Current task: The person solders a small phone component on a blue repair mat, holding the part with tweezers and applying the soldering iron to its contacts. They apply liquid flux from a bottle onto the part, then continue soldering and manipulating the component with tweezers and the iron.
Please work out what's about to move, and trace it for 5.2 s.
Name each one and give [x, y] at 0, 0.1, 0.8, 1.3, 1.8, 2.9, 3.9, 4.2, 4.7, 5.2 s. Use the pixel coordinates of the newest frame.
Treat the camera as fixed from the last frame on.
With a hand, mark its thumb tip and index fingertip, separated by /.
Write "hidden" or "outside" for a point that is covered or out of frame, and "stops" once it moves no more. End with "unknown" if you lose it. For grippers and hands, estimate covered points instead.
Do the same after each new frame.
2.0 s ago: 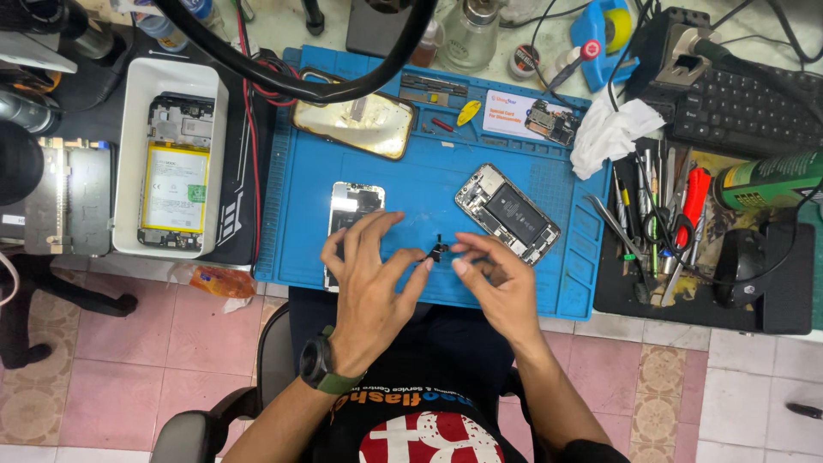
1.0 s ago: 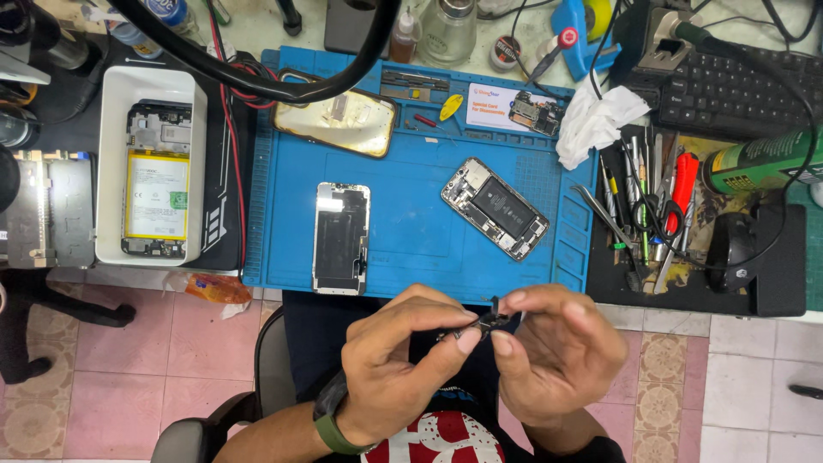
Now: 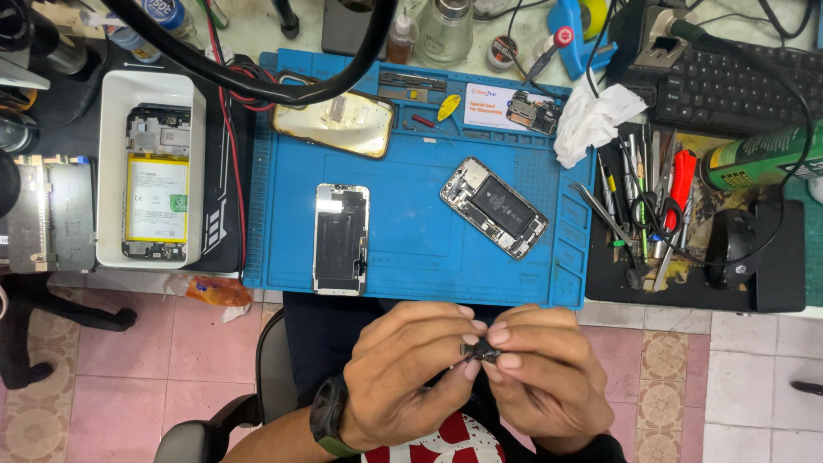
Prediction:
small black phone flex cable component: [482, 350] [483, 351] [479, 375] [481, 387] [500, 392] [491, 359] [496, 366] [491, 358] [467, 326] [442, 341]
soldering iron with green grip: [706, 41] [706, 41] [706, 41] [706, 41] [706, 41] [706, 41] [706, 41] [706, 41] [706, 41] [721, 31]
left hand: [481, 355]/[470, 336] [484, 361]/[474, 339] [463, 378]/[461, 380] [450, 425]/[454, 395] [488, 429]/[480, 391] [483, 374]/[476, 346] [494, 378]/[482, 353] [491, 376]/[478, 345] [453, 332]/[446, 317] [430, 346]/[416, 337]
right hand: [479, 356]/[510, 353] [481, 358]/[511, 355] [463, 367]/[481, 334] [465, 374]/[492, 356] [491, 365]/[507, 351] [509, 372]/[500, 335] [511, 371]/[508, 348] [508, 361]/[503, 344] [648, 167]/[668, 141] [741, 27]/[735, 18]

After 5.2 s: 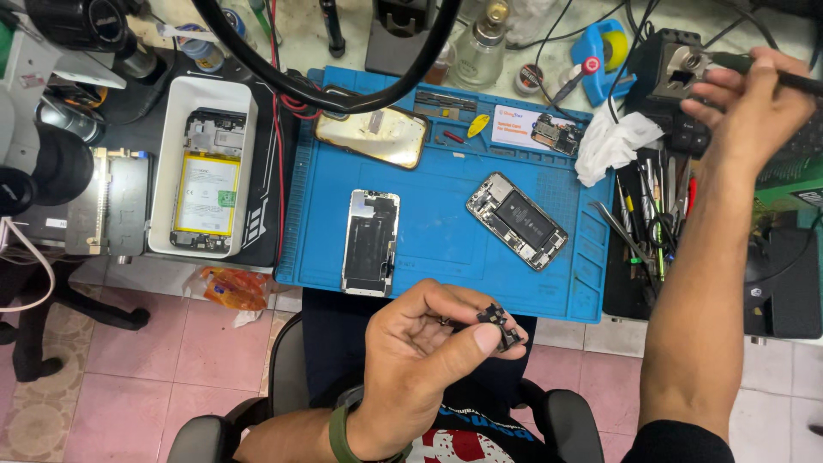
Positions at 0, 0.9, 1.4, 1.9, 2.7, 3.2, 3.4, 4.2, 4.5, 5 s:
small black phone flex cable component: [498, 325] [488, 304] [494, 298] [498, 299] [512, 289] [520, 289] [522, 291] stops
soldering iron with green grip: [746, 66] [558, 337] [536, 319] [537, 320] [563, 294] [578, 291] [580, 294] [582, 303] stops
left hand: [486, 330]/[473, 322] [477, 311]/[464, 280] [488, 312]/[474, 284] [492, 312]/[480, 289] [506, 303]/[492, 277] [516, 305]/[501, 282] [516, 307]/[505, 282] stops
right hand: [764, 63]/[758, 55] [549, 372]/[580, 350] [530, 361]/[548, 344] [533, 358]/[551, 343] [544, 347]/[562, 331] stops

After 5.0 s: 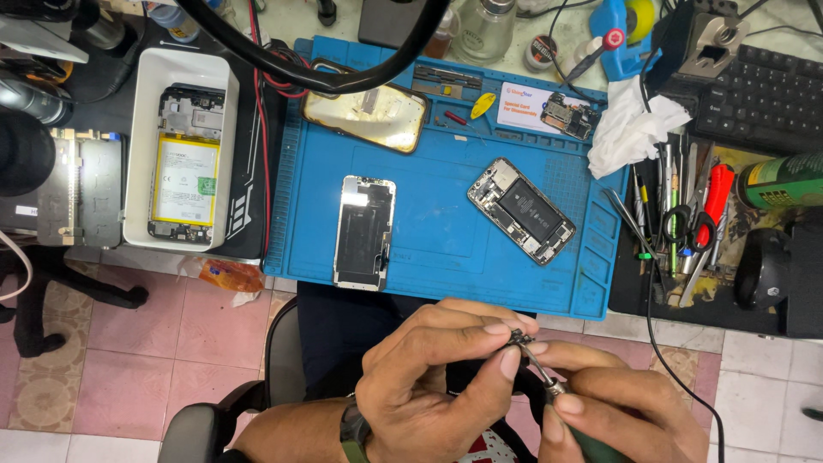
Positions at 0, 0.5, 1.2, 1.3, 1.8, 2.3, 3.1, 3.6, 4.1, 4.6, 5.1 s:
small black phone flex cable component: [518, 340] [519, 346] [518, 348] [518, 349] [522, 354] [523, 355] [532, 349] [523, 312] [546, 349] [556, 375] [540, 326]
soldering iron with green grip: [588, 439] [589, 445] [585, 447] [585, 448] [590, 454] [595, 451] [596, 445] [625, 369] [688, 345] [670, 342] [743, 383]
left hand: [512, 352]/[497, 334] [512, 360]/[496, 341] [513, 362]/[494, 341] [513, 362]/[494, 341] [518, 369]/[500, 350] [519, 366]/[501, 346] [528, 363]/[507, 345] [517, 328]/[507, 292] [508, 375]/[506, 340] [525, 392]/[529, 367] [519, 350]/[503, 318]
right hand: [544, 394]/[566, 384] [547, 399]/[566, 391] [547, 406]/[565, 402] [545, 405]/[566, 402] [549, 408]/[568, 405] [549, 408]/[572, 400] [556, 410]/[575, 407] [563, 354]/[615, 327] [586, 350]/[636, 308] [570, 355]/[593, 304] [669, 386]/[698, 326]

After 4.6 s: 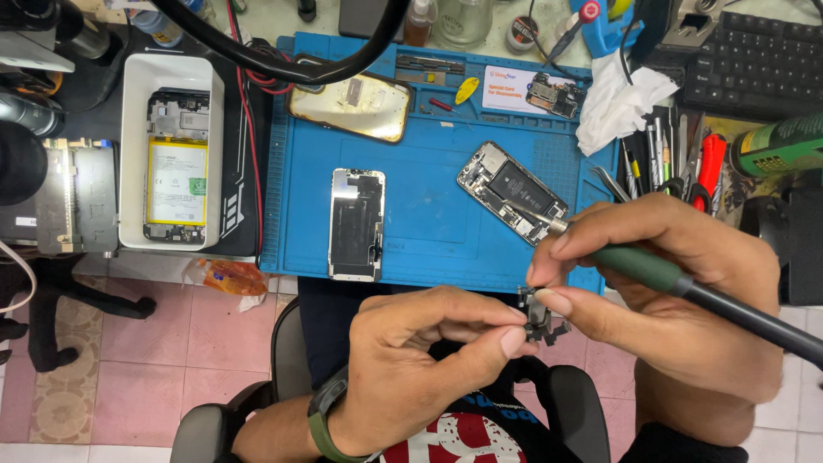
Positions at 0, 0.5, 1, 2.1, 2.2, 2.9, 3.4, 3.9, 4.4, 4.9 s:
small black phone flex cable component: [540, 316] [524, 274] [532, 277] [547, 300] [546, 301] [540, 305] [541, 299] [540, 300] stops
soldering iron with green grip: [647, 270] [716, 296] [589, 389] [580, 414] [579, 414] [572, 416] [570, 408] [572, 410] stops
left hand: [511, 337]/[515, 313] [505, 300]/[488, 269] [505, 286]/[500, 258] [526, 321]/[516, 295] [526, 323]/[516, 297] [520, 328]/[511, 306] [520, 324]/[514, 300] [519, 322]/[512, 298] [517, 326]/[508, 300] [517, 330]/[507, 304]
right hand: [553, 296]/[572, 242] [645, 308]/[672, 249] [591, 361]/[575, 330] [581, 390]/[577, 360] [571, 392]/[572, 361] [542, 395]/[569, 362] [541, 389]/[562, 355] [564, 396]/[564, 365] stops

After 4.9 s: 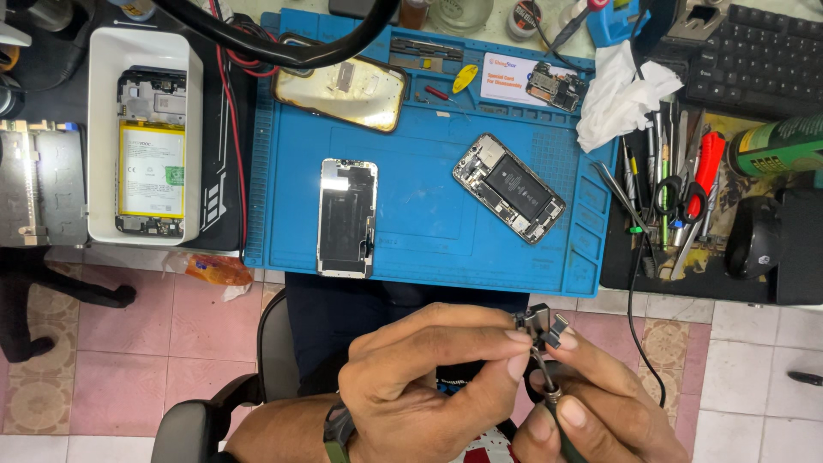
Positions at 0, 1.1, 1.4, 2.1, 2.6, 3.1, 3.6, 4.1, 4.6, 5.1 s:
small black phone flex cable component: [540, 327] [543, 336] [544, 335] [544, 332] [543, 326] [385, 257] [444, 280] [467, 289] [484, 304] [496, 306]
soldering iron with green grip: [567, 439] [569, 443] [571, 442] [577, 442] [624, 430] [819, 180] [727, 76] [530, 408] [532, 409] [543, 412]
left hand: [519, 360]/[510, 334] [522, 370]/[516, 346] [522, 370]/[518, 343] [526, 366]/[520, 341] [525, 357]/[518, 332] [376, 275]/[365, 256] [418, 307]/[395, 272] [444, 312]/[416, 270] [444, 327]/[427, 294] [454, 327]/[439, 301]
right hand: [563, 413]/[563, 384] [555, 419]/[572, 397] [582, 406]/[561, 373] [578, 404]/[563, 382] [606, 405]/[636, 383] [783, 153]/[813, 149] [713, 67]/[709, 47] [511, 382]/[542, 373] [507, 384]/[532, 368] [519, 387]/[544, 369]

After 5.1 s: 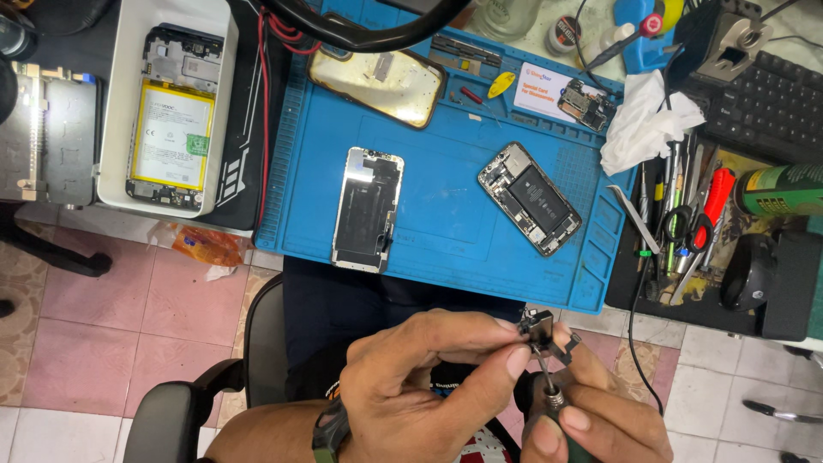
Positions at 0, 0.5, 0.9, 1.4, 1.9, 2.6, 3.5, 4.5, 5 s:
small black phone flex cable component: [541, 331] [537, 335] [541, 337] [537, 336] [539, 347] [540, 347] [541, 351] [544, 354] [546, 356]
soldering iron with green grip: [571, 439] [567, 443] [570, 445] [578, 447] [576, 453] [574, 453] [571, 456] [575, 459] [577, 462]
left hand: [514, 352]/[504, 325] [505, 362]/[501, 342] [510, 363]/[507, 343] [513, 357]/[501, 326] [517, 359]/[517, 309] [518, 363]/[516, 317] [517, 367]/[513, 324] [521, 371]/[519, 324] [525, 373]/[521, 329]
right hand: [545, 411]/[576, 396] [539, 414]/[572, 401] [544, 418]/[576, 405] [547, 416]/[588, 402] [547, 423]/[579, 410] [548, 427]/[575, 409] [545, 425]/[575, 413] [544, 429]/[576, 417] [544, 425]/[579, 421]

